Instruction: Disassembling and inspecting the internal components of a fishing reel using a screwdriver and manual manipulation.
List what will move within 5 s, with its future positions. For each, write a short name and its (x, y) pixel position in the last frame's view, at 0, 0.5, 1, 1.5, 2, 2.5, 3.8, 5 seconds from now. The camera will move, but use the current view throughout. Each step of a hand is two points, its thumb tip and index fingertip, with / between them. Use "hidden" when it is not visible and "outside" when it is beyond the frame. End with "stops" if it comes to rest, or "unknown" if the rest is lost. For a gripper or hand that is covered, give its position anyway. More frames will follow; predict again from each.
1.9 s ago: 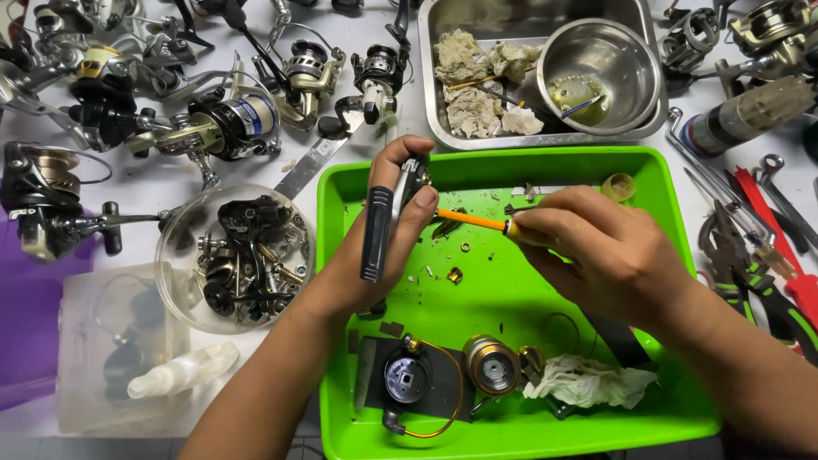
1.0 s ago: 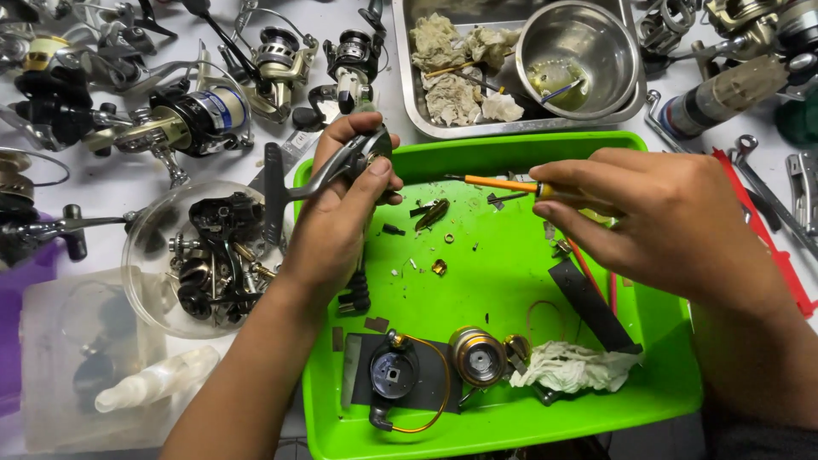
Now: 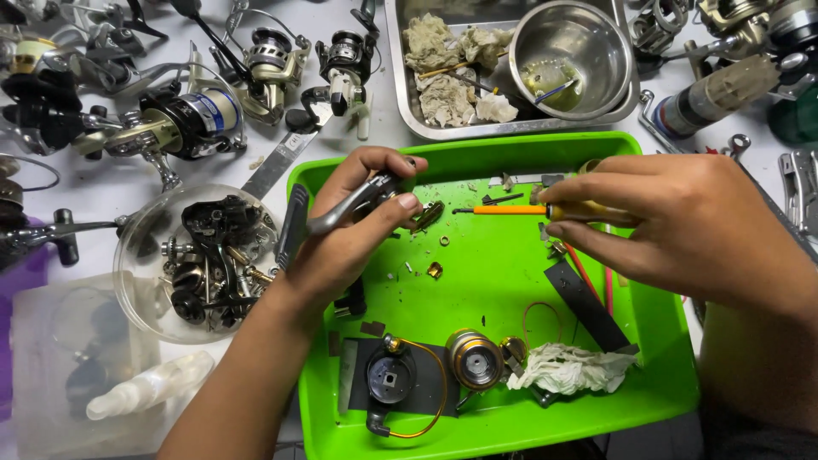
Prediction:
gray fishing reel body: (362, 201) (376, 221) (388, 233) (392, 238) (392, 238) (390, 237) (363, 193) (374, 200)
orange and yellow screwdriver: (547, 211) (536, 202) (529, 210) (527, 215) (530, 214) (531, 214) (509, 218) (506, 224)
left hand: (412, 200)/(408, 175) (431, 212)/(441, 203) (429, 217)/(438, 211) (432, 220)/(438, 215) (434, 220)/(442, 215) (438, 223)/(444, 220) (385, 175)/(410, 148) (398, 194)/(410, 151)
right hand: (553, 231)/(547, 204) (536, 226)/(531, 194) (540, 212)/(536, 208) (539, 207)/(519, 208) (542, 214)/(531, 200) (542, 214)/(528, 203) (518, 226)/(507, 211) (509, 240)/(514, 201)

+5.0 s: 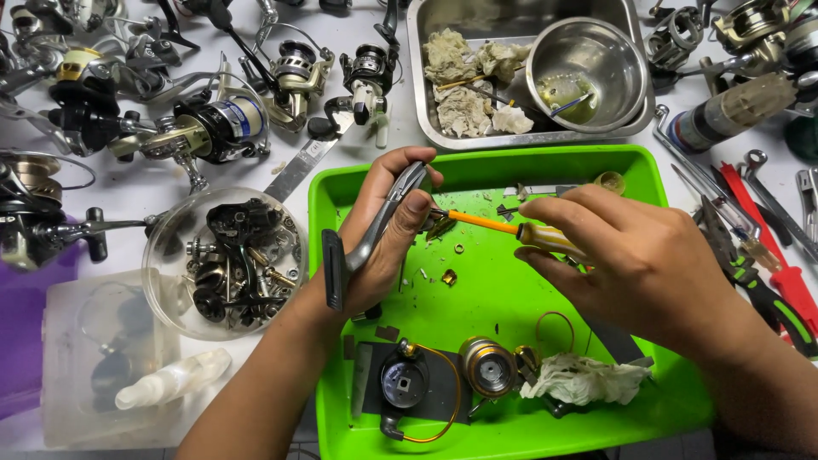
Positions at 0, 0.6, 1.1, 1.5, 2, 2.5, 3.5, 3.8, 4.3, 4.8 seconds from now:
gray fishing reel body: (394, 204) (400, 204) (395, 203) (393, 201) (400, 201) (403, 206) (413, 223) (401, 211) stops
orange and yellow screwdriver: (521, 231) (517, 225) (513, 221) (509, 218) (509, 223) (514, 218) (505, 234) stops
left hand: (419, 199)/(429, 158) (430, 204)/(429, 156) (437, 213)/(424, 156) (431, 212)/(422, 157) (438, 212)/(426, 158) (440, 219)/(426, 161) (437, 230)/(441, 189) (434, 218)/(428, 169) (433, 214)/(433, 157) (429, 226)/(437, 161)
right hand: (525, 247)/(530, 209) (525, 241)/(530, 218) (521, 237)/(532, 216) (514, 235)/(528, 214) (509, 252)/(522, 206) (519, 229)/(525, 209) (507, 265)/(477, 225) (511, 247)/(481, 212) (517, 242)/(490, 221) (516, 241)/(490, 225)

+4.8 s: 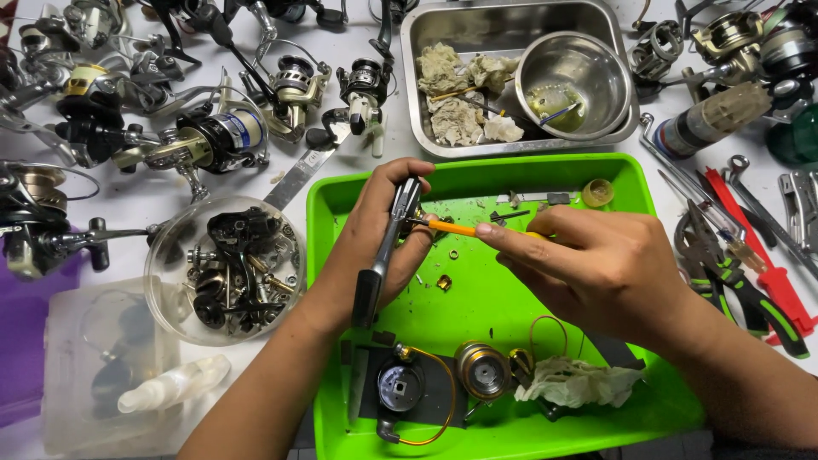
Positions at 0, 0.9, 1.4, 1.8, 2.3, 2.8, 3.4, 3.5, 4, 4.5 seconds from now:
gray fishing reel body: (400, 215) (399, 216) (400, 215) (406, 221) (396, 213) (381, 204) (385, 205) (384, 205) (392, 207) (398, 206)
left hand: (422, 232)/(429, 170) (428, 230)/(426, 173) (431, 229)/(425, 174) (425, 237)/(433, 182) (431, 224)/(427, 175) (406, 198)/(413, 164) (413, 199)/(417, 167) (411, 200)/(418, 166) (420, 206)/(421, 172) (422, 206)/(427, 171)
right hand: (506, 246)/(480, 230) (530, 231)/(476, 236) (510, 242)/(478, 238) (531, 251)/(483, 240) (504, 239)/(482, 230) (500, 252)/(472, 241) (499, 254)/(474, 246) stops

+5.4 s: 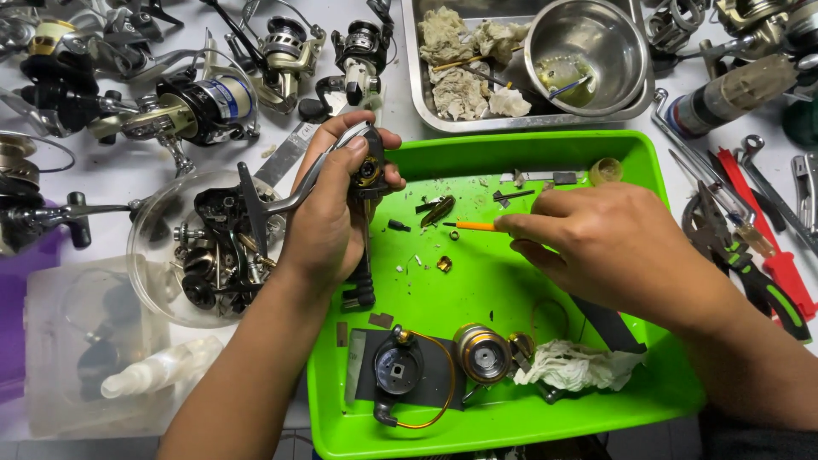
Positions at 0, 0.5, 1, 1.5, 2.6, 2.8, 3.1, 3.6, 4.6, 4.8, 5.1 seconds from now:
gray fishing reel body: (355, 166) (347, 167) (387, 206) (374, 192) (383, 201) (382, 201) (380, 201) (382, 202) (385, 201) (372, 184) (386, 198)
orange and yellow screwdriver: (516, 229) (524, 217) (557, 200) (541, 202) (539, 203) (540, 204) (540, 205) (538, 202) (546, 198) (565, 189) (575, 196)
left hand: (358, 142)/(369, 121) (381, 151)/(391, 125) (436, 187)/(444, 178) (416, 170)/(428, 176) (432, 184)/(437, 190) (428, 181)/(437, 188) (431, 182)/(439, 187) (432, 180)/(432, 186) (430, 183)/(441, 164) (410, 176)/(410, 147) (398, 186)/(415, 176)
right hand: (519, 240)/(507, 228) (528, 231)/(511, 216) (557, 229)/(547, 198) (539, 229)/(539, 194) (542, 212)/(536, 199) (548, 213)/(538, 201) (547, 213)/(536, 202) (550, 204)/(532, 202) (553, 211)/(543, 196) (572, 207)/(564, 185) (576, 217)/(573, 188)

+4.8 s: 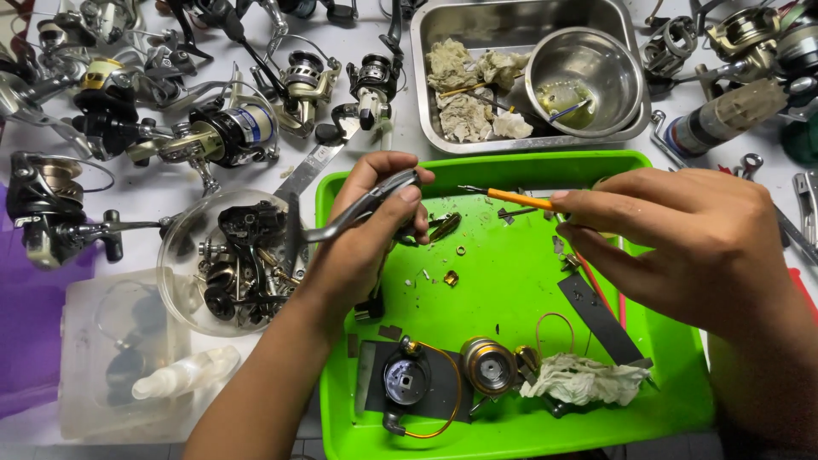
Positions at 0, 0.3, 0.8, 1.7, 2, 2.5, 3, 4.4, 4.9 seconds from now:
gray fishing reel body: (380, 202) (392, 215) (402, 237) (406, 245) stops
orange and yellow screwdriver: (559, 206) (567, 213) (568, 229) (561, 240) (559, 243) stops
left hand: (414, 194)/(415, 168) (403, 204)/(419, 195) (407, 220)/(436, 217) (419, 228)/(443, 233) (421, 230)/(442, 235) (427, 236)/(448, 241) (427, 234)/(449, 241) stops
right hand: (566, 223)/(557, 202) (569, 232)/(564, 205) (571, 246)/(566, 226) (567, 260)/(559, 240) (566, 259)/(558, 240) (573, 271)/(587, 227) (568, 261)/(575, 235) (568, 279)/(560, 220) (571, 259)/(575, 236)

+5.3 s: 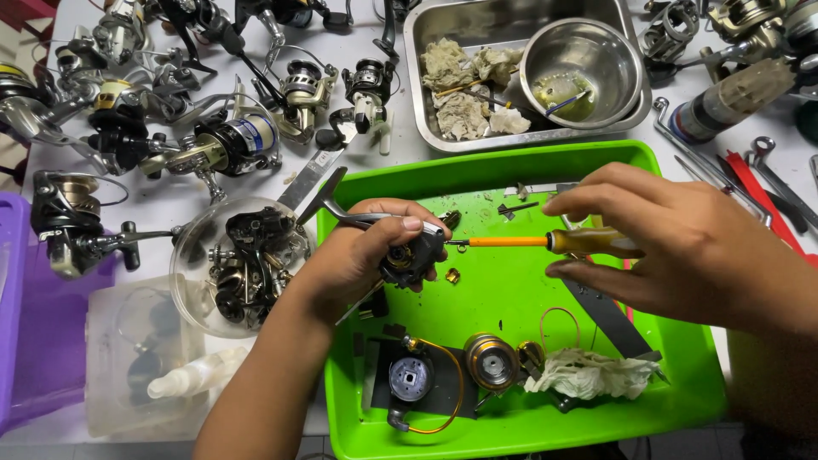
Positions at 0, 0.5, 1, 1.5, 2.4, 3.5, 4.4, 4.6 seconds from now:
orange and yellow screwdriver: (551, 240) (551, 237) (552, 234) (552, 234) (550, 232) (546, 224) (546, 223) (549, 218)
right hand: (566, 273)/(552, 213) (561, 257)/(562, 229) (561, 254)/(565, 226) (566, 249)/(554, 219) (563, 248)/(556, 226) (568, 237)/(547, 219) (575, 223)/(548, 225) (581, 216)/(553, 217)

